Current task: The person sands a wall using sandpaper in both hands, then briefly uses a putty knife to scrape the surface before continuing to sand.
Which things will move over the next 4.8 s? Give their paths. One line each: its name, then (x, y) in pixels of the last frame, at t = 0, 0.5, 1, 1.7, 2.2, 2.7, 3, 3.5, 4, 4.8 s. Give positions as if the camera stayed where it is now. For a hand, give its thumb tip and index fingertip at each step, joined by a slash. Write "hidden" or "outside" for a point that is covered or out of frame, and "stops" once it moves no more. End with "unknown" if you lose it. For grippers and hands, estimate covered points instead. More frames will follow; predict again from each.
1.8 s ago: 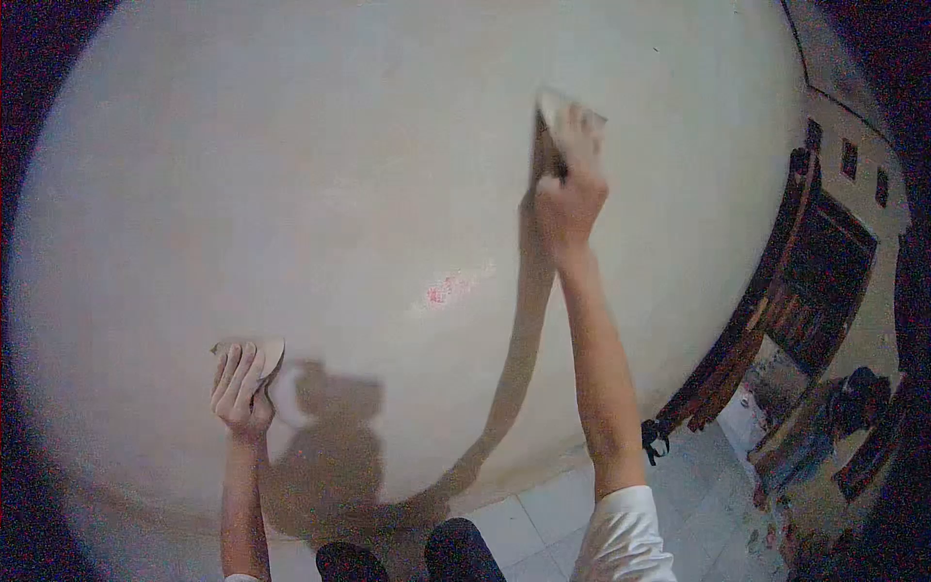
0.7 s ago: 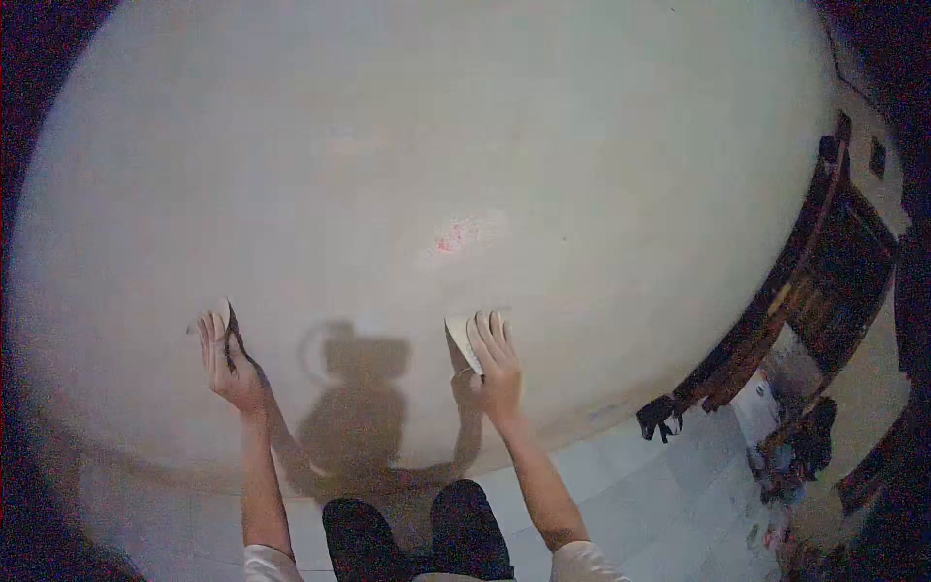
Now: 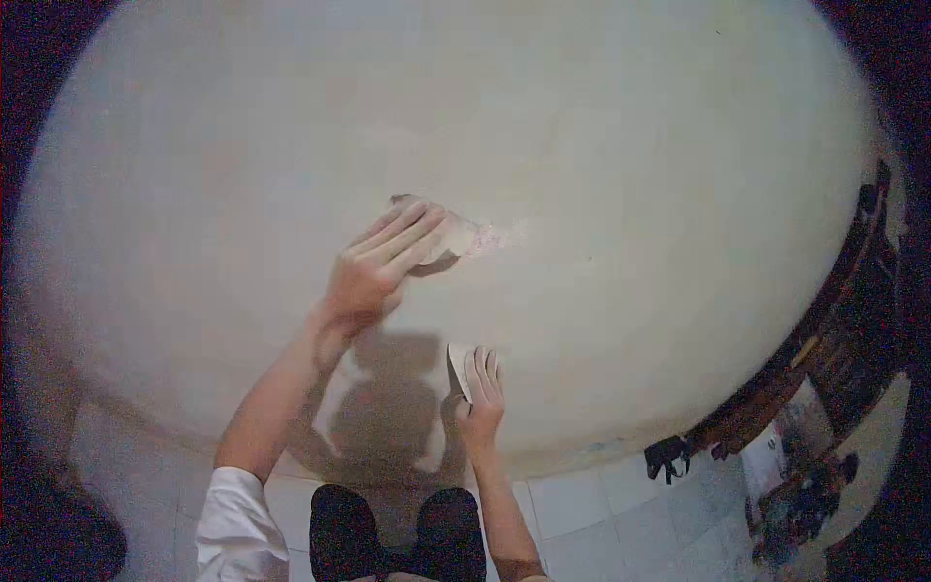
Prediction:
folded sandpaper sheet: (433, 233) (400, 242) (479, 282) (423, 293) (655, 345) (675, 388) (660, 392) (624, 406) (463, 372) (433, 349)
folded sandpaper sheet: (471, 367) (471, 375) (474, 393) (657, 319) (743, 334) (774, 357) (795, 334) (763, 359) (638, 376) (595, 408)
left hand: (414, 269)/(445, 237) (383, 265)/(406, 229) (460, 306)/(485, 272) (384, 339)/(424, 277) (635, 371)/(665, 335) (652, 422)/(686, 377) (639, 421)/(670, 381) (598, 437)/(634, 392) (439, 401)/(465, 363) (425, 371)/(437, 340)
right hand: (459, 390)/(467, 353) (459, 383)/(473, 362) (467, 409)/(470, 381) (650, 339)/(668, 299) (732, 352)/(747, 324) (762, 376)/(783, 344) (775, 351)/(799, 320) (753, 373)/(769, 342) (629, 406)/(649, 366) (607, 412)/(609, 392)

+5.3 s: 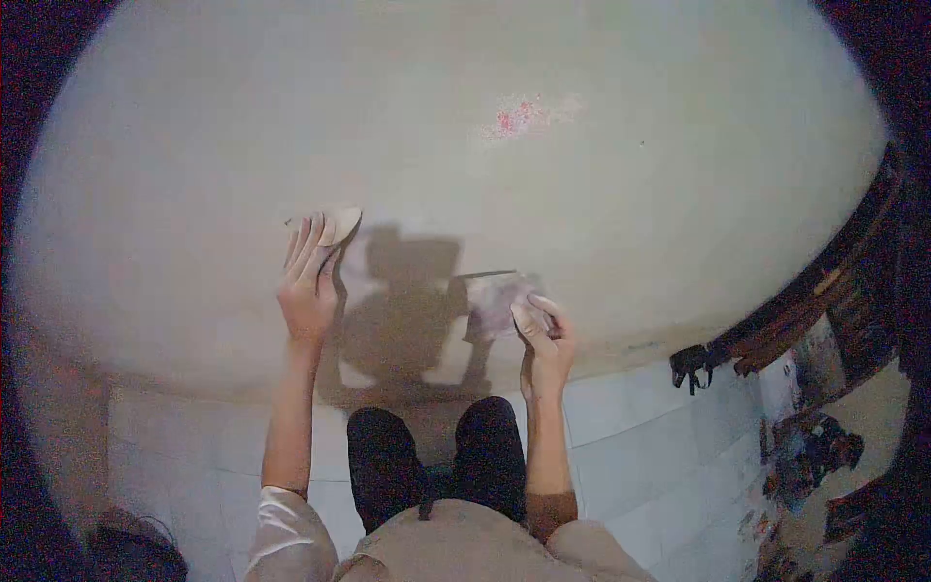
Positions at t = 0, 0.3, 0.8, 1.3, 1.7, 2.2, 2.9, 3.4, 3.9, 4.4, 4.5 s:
folded sandpaper sheet: (330, 228) (331, 223) (329, 224) (335, 240) (332, 245) (209, 250) (307, 269) (428, 261) (306, 191) (336, 168) (395, 166)
folded sandpaper sheet: (502, 306) (510, 300) (553, 198) (546, 159) (516, 145) (619, 197) (628, 262) (664, 264) (629, 262) (620, 260) (619, 262)
left hand: (323, 254)/(328, 220) (322, 252)/(326, 217) (325, 247)/(330, 217) (332, 257)/(335, 230) (331, 259)/(332, 234) (229, 254)/(215, 233) (327, 272)/(311, 252) (451, 258)/(426, 251) (331, 197)/(320, 186) (349, 181)/(335, 157) (376, 190)/(378, 154)
right hand: (515, 315)/(531, 293) (523, 307)/(540, 291) (538, 216)/(551, 194) (524, 191)/(533, 147) (484, 168)/(500, 137) (600, 211)/(618, 181) (611, 271)/(621, 259) (652, 272)/(660, 259) (618, 266)/(628, 256) (607, 262)/(609, 259) (604, 265)/(606, 265)

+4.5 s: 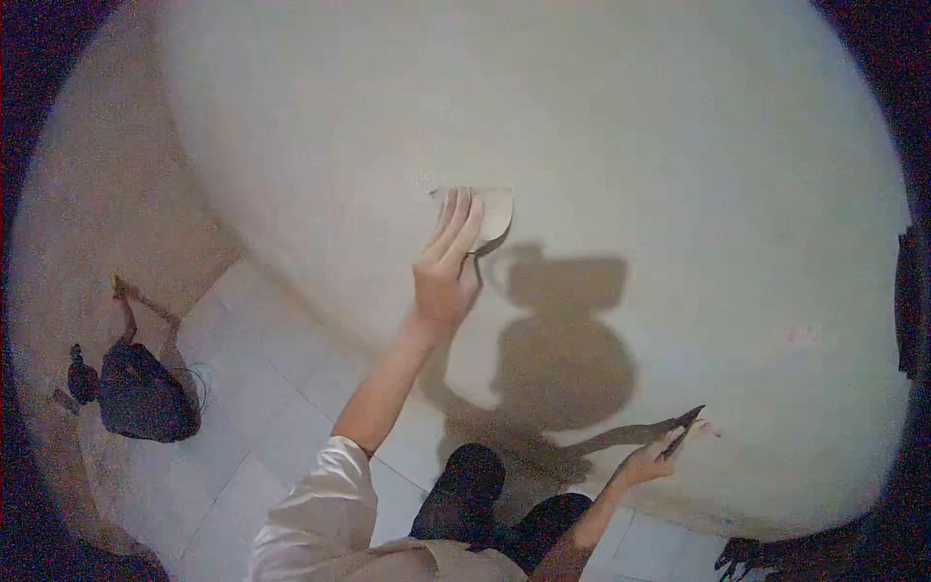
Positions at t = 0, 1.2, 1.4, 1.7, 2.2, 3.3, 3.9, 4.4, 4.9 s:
folded sandpaper sheet: (479, 214) (408, 212) (473, 226) (410, 195) (415, 210) (589, 302) (544, 284) (424, 233) (508, 279)
left hand: (450, 232)/(461, 194) (419, 226)/(416, 203) (475, 247)/(474, 217) (429, 217)/(431, 196) (426, 224)/(422, 208) (558, 309)/(575, 297) (554, 297)/(549, 272) (439, 242)/(442, 240) (503, 296)/(512, 281)

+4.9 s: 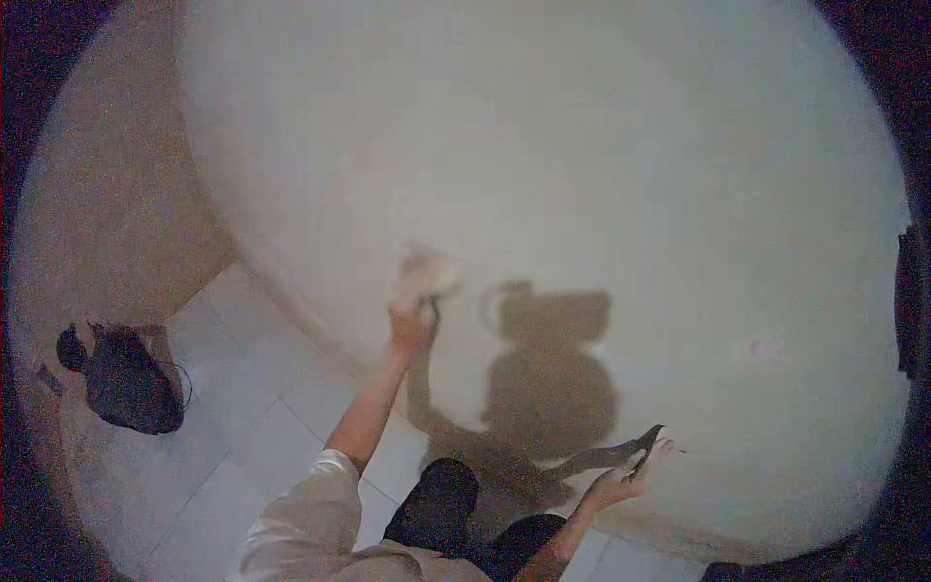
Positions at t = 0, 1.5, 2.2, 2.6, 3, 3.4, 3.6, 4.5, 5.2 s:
folded sandpaper sheet: (431, 272) (339, 266) (327, 202) (455, 219) (369, 168) (359, 180) (331, 165) (460, 177) (289, 142)
folded sandpaper sheet: (659, 448) (658, 443) (651, 435) (646, 431) (646, 434) (648, 432) (647, 430) (650, 444) (654, 439)
left hand: (426, 291)/(435, 274) (356, 275)/(357, 265) (346, 212)/(344, 194) (428, 238)/(456, 210) (379, 185)/(377, 160) (369, 193)/(376, 190) (336, 184)/(335, 185) (461, 203)/(468, 174) (300, 136)/(293, 138)
right hand: (639, 454)/(652, 449) (636, 450)/(654, 443) (632, 437)/(649, 432) (626, 432)/(642, 429) (631, 438)/(648, 427) (634, 441)/(650, 428) (631, 443)/(646, 430) (628, 457)/(641, 443) (629, 450)/(648, 431)

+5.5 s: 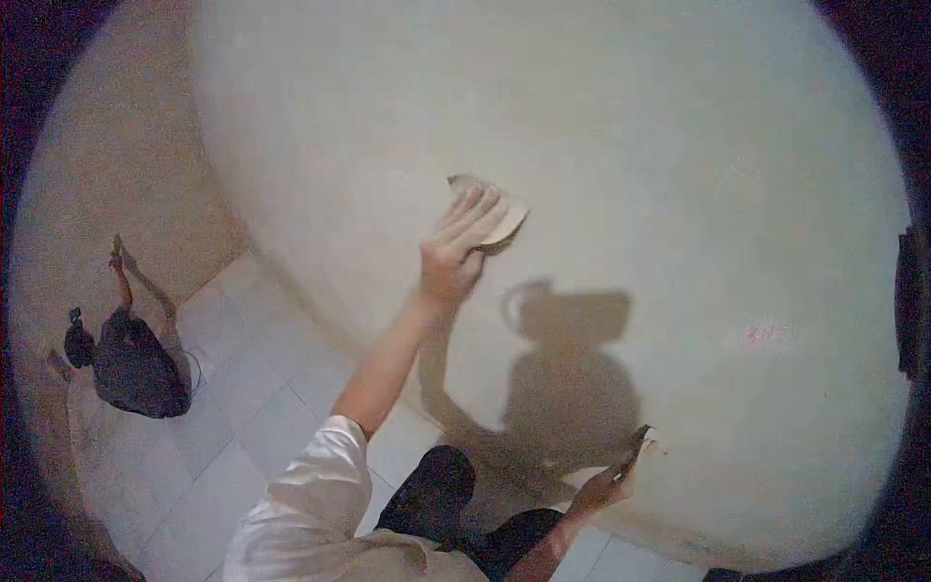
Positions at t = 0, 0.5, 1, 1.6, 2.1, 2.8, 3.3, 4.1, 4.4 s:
folded sandpaper sheet: (490, 211) (456, 222) (375, 223) (602, 328) (579, 347) (550, 312) (622, 233) (694, 264) (692, 331)
folded sandpaper sheet: (644, 448) (645, 451) (645, 449) (722, 470) (719, 402) (803, 363) (804, 367) (663, 453) (643, 457)
left hand: (473, 234)/(496, 203) (465, 232)/(460, 211) (386, 220)/(379, 213) (584, 344)/(610, 331) (576, 365)/(583, 338) (533, 326)/(560, 300) (594, 273)/(645, 252) (662, 286)/(713, 271) (656, 339)/(707, 336)
right hand: (624, 461)/(636, 448) (627, 461)/(636, 452) (631, 462)/(637, 460) (712, 470)/(719, 466) (714, 431)/(720, 408) (775, 373)/(795, 348) (783, 402)/(815, 366) (642, 462)/(664, 444) (623, 465)/(642, 452)

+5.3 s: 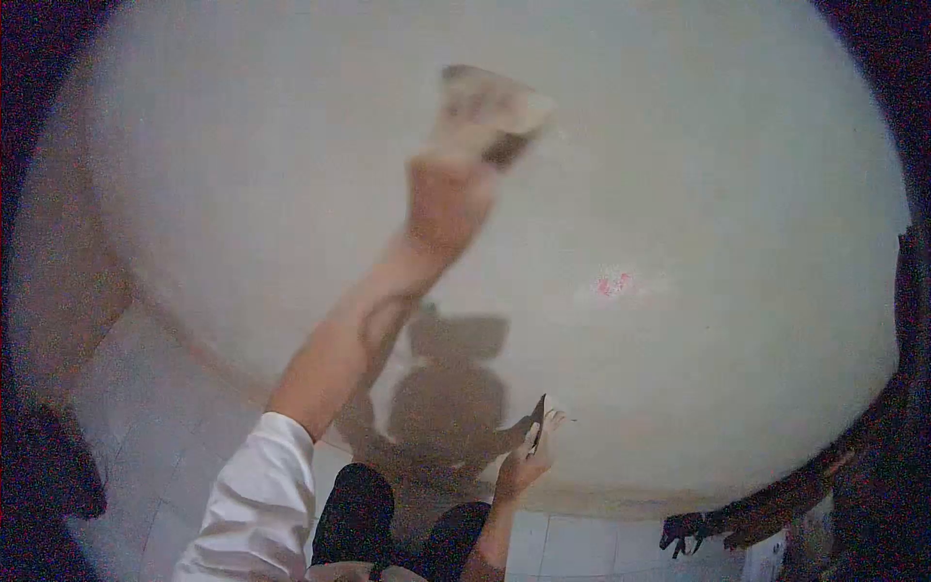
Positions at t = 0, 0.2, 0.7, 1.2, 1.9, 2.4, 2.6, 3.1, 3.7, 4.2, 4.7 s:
folded sandpaper sheet: (493, 112) (635, 213) (256, 130) (621, 278) (242, 227) (534, 250) (553, 257) (238, 241) (455, 259) (255, 222) (444, 277)
folded sandpaper sheet: (551, 418) (550, 418) (550, 417) (552, 416) (550, 421) (556, 415) (560, 411) (543, 421) (554, 431) (578, 432) (528, 334)
left hand: (479, 153)/(514, 111) (615, 244)/(665, 215) (266, 133)/(260, 138) (605, 313)/(640, 282) (249, 230)/(252, 225) (516, 266)/(532, 239) (536, 288)/(563, 265) (246, 251)/(244, 246) (425, 279)/(457, 255) (270, 236)/(271, 234) (423, 294)/(453, 267)
right hand: (535, 426)/(550, 413) (534, 425)/(550, 413) (535, 424)/(551, 411) (534, 423)/(546, 414) (533, 429)/(544, 420) (543, 426)/(548, 419) (554, 419)/(558, 413) (536, 423)/(537, 422) (544, 433)/(551, 433) (565, 434)/(567, 431) (519, 351)/(528, 315)

